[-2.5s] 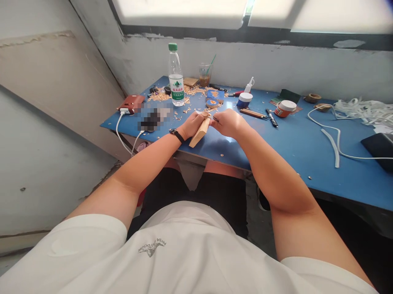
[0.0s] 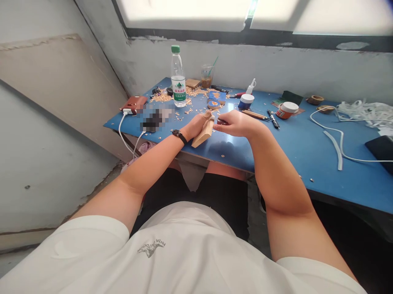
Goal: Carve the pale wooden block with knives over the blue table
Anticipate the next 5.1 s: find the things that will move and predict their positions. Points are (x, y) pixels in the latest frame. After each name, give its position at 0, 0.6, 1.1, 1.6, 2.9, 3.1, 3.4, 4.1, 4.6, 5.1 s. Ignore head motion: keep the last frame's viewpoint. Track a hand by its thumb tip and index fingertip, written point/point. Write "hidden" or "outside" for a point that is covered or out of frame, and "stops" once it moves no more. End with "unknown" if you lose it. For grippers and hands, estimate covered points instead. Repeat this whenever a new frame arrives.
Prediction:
right hand: (209, 127)/(224, 129) (209, 122)/(220, 129) (212, 122)/(226, 128) (205, 125)/(221, 127) (213, 120)/(223, 123) (212, 122)/(221, 124) (207, 123)/(217, 128) (206, 123)/(215, 128) (205, 121)/(217, 126) (208, 127)/(217, 130)

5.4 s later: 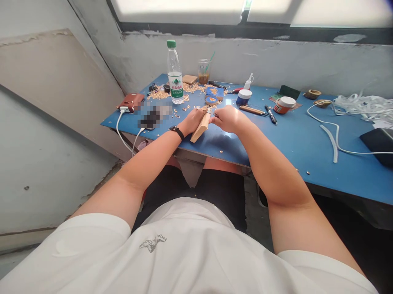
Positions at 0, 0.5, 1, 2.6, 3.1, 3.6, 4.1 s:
left hand: (214, 110)/(202, 121) (212, 101)/(204, 121) (213, 107)/(204, 123) unknown

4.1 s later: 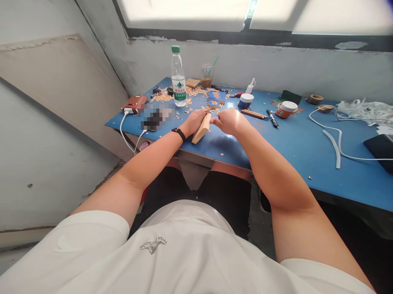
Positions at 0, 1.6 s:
left hand: (211, 105)/(204, 121) (211, 114)/(207, 125)

